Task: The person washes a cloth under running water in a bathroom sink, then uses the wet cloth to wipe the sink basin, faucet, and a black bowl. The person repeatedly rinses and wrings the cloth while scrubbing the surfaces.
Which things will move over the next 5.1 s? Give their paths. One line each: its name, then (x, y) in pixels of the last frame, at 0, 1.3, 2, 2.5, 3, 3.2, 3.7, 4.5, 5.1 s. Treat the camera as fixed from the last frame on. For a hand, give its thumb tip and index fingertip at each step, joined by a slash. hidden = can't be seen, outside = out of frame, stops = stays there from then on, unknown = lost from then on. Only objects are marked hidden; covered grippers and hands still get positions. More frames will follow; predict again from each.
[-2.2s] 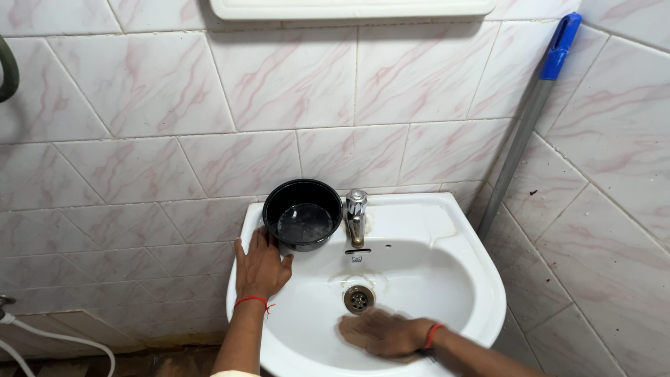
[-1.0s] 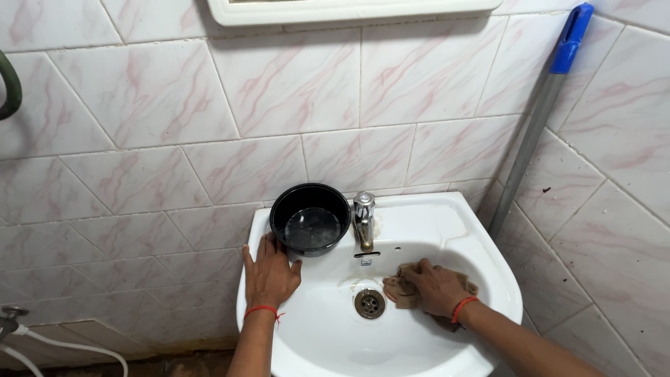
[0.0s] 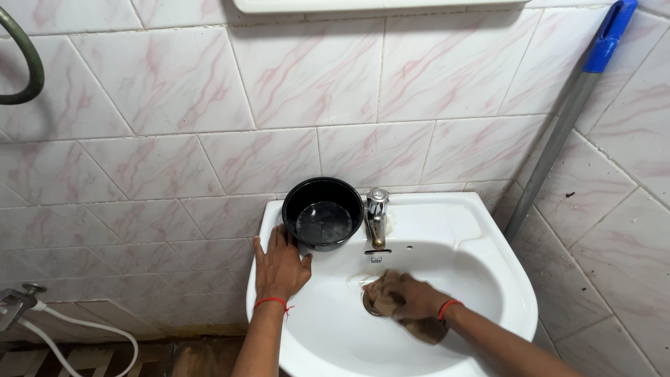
brown cloth: (400, 304) (400, 358) (408, 361) (416, 368) (469, 318) (412, 371) (493, 307) (493, 257) (485, 232)
right hand: (395, 321)/(384, 297) (387, 361)/(387, 344) (376, 349)/(396, 356) (373, 349)/(379, 344) (439, 335)/(425, 310) (387, 370)/(380, 338) (472, 305)/(459, 278) (481, 254)/(488, 226) (476, 232)/(482, 211)

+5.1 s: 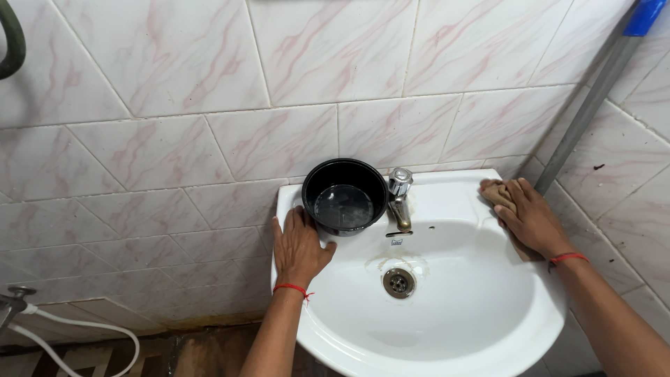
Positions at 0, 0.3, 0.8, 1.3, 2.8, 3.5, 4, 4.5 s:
brown cloth: (508, 207) (512, 229) (460, 206) (495, 215) (471, 210) stops
black bowl: (344, 197) (344, 197) (344, 197) (344, 197) (365, 237) (348, 231) (348, 231) (365, 238)
left hand: (333, 245)/(309, 220) (333, 244)/(306, 209) (334, 243)/(305, 209) (334, 245)/(306, 209) (353, 280)/(337, 267) (344, 283)/(326, 270) (347, 281)/(329, 266) (358, 284)/(341, 271)
right hand: (500, 209)/(504, 186) (505, 231)/(505, 202) (447, 202)/(455, 181) (479, 203)/(484, 184) (456, 202)/(459, 183) (459, 201)/(464, 182) stops

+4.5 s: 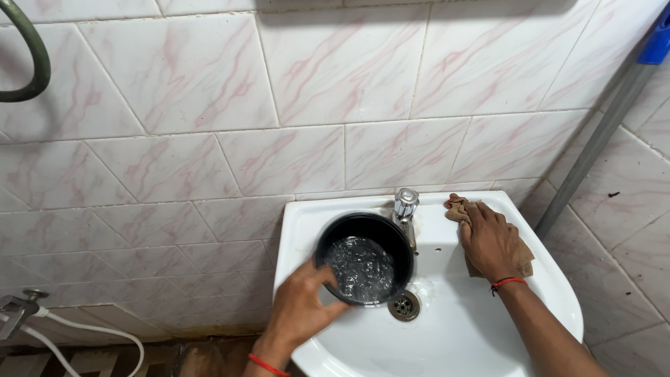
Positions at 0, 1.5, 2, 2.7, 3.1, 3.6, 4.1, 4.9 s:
brown cloth: (478, 235) (425, 283) (436, 290) (456, 295) (441, 324) (411, 296) (457, 241) (498, 245)
black bowl: (364, 259) (390, 291) (387, 286) (389, 287) (393, 299) (388, 291) (373, 252) (355, 248)
left hand: (355, 305)/(339, 291) (375, 330)/(358, 314) (368, 329)/(358, 310) (370, 327)/(364, 310) (366, 329)/(357, 312) (370, 331)/(360, 309) (367, 304)/(350, 288) (354, 296)/(339, 282)
right hand: (465, 224)/(471, 204) (377, 302)/(361, 290) (389, 312)/(383, 308) (408, 308)/(406, 305) (394, 320)/(387, 313) (402, 292)/(389, 277) (449, 228)/(447, 210) (481, 229)/(458, 204)

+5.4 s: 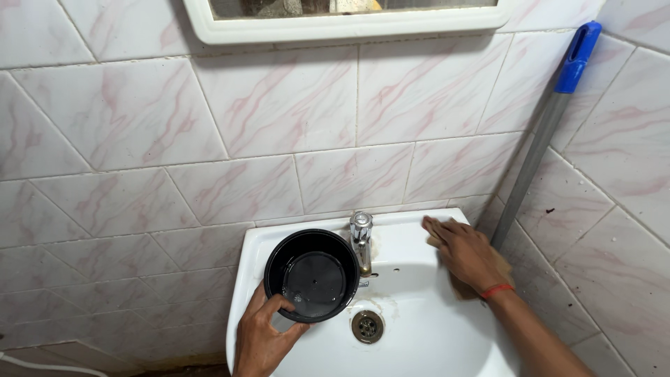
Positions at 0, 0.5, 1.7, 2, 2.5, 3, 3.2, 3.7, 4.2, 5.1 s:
brown cloth: (461, 264) (455, 290) (321, 269) (320, 311) (324, 316) (330, 296) (327, 295) (327, 285) (330, 277) (327, 293)
black bowl: (311, 275) (322, 282) (320, 296) (322, 289) (324, 294) (324, 288) (324, 288) (323, 289) (325, 299) (326, 298)
left hand: (312, 324)/(295, 309) (318, 324)/(305, 311) (319, 329)/(302, 319) (311, 329)/(301, 318) (321, 339)/(305, 316) (322, 333)/(306, 314) (322, 334)/(306, 310) (319, 333)/(304, 319) (320, 332)/(307, 319) (322, 337)/(306, 322)
right hand: (439, 244)/(426, 221) (448, 268)/(431, 254) (333, 245)/(321, 246) (332, 328)/(312, 313) (344, 359)/(324, 320) (324, 300)/(311, 268) (314, 280)/(302, 251) (325, 304)/(310, 294) (328, 254)/(314, 244) (339, 284)/(327, 281)

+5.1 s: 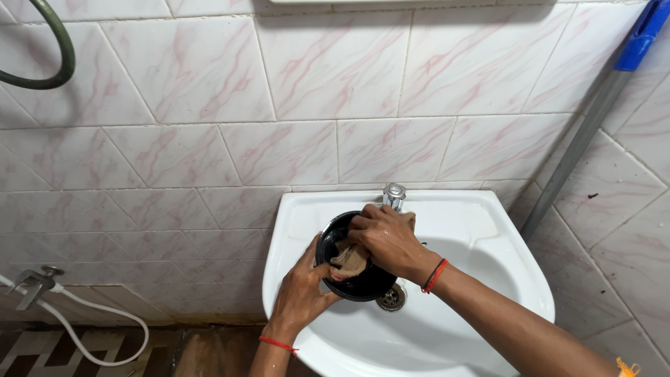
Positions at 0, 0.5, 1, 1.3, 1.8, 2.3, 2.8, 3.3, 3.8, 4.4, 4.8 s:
brown cloth: (356, 256) (352, 280) (370, 294) (489, 245) (598, 231) (508, 266) (502, 282) (506, 257) (497, 270) (524, 290) (543, 293)
black bowl: (357, 257) (366, 268) (377, 284) (435, 285) (477, 208) (467, 214) (467, 214) (507, 203) (522, 203) (546, 196) (556, 192)
left hand: (349, 295)/(335, 280) (338, 299)/(334, 286) (354, 323)/(342, 299) (416, 326)/(399, 296) (467, 233)/(446, 187) (380, 247)/(381, 241) (459, 265)/(450, 234) (480, 238)/(475, 225) (487, 245)/(479, 198) (511, 220)/(497, 221) (531, 221)/(534, 227)
right hand: (369, 248)/(357, 244) (365, 292)/(351, 282) (382, 299)/(371, 287) (512, 208)/(496, 191) (613, 199)/(618, 173) (508, 278)/(521, 260) (510, 292)/(503, 274) (515, 259)/(518, 235) (505, 291)/(500, 261) (505, 317)/(489, 291) (501, 317)/(493, 295)

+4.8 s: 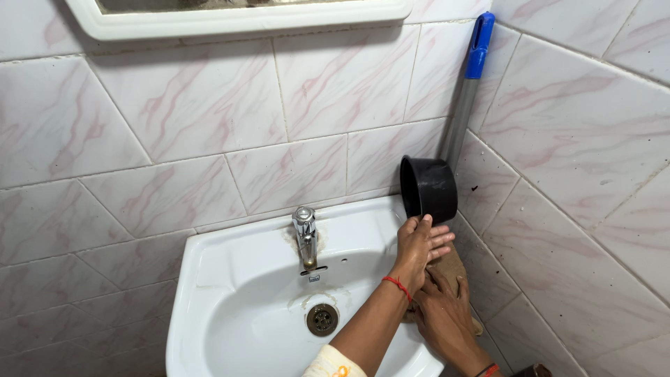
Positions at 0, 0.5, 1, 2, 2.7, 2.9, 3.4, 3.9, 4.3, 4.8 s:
brown cloth: (448, 281) (445, 282) (453, 283) (421, 291) (404, 250) (399, 245) (373, 240) (399, 252) (403, 257) (390, 255)
black bowl: (428, 191) (432, 181) (436, 199) (444, 273) (444, 273) (444, 273) hidden hidden hidden hidden
left hand: (426, 217)/(432, 221) (431, 209)/(445, 211) (430, 212)/(440, 218) (348, 244)/(354, 241) (240, 294)/(219, 264) (239, 296)/(219, 263) (241, 297)/(219, 260) (245, 295)/(217, 258) stops
right hand: (418, 312)/(409, 292) (409, 305)/(412, 275) (417, 307)/(415, 294) (419, 309)/(416, 275) (397, 248)/(389, 229) (380, 257)/(378, 227) (342, 239)/(348, 218) (388, 245)/(390, 221) (403, 235)/(409, 211) (368, 250)/(370, 224)

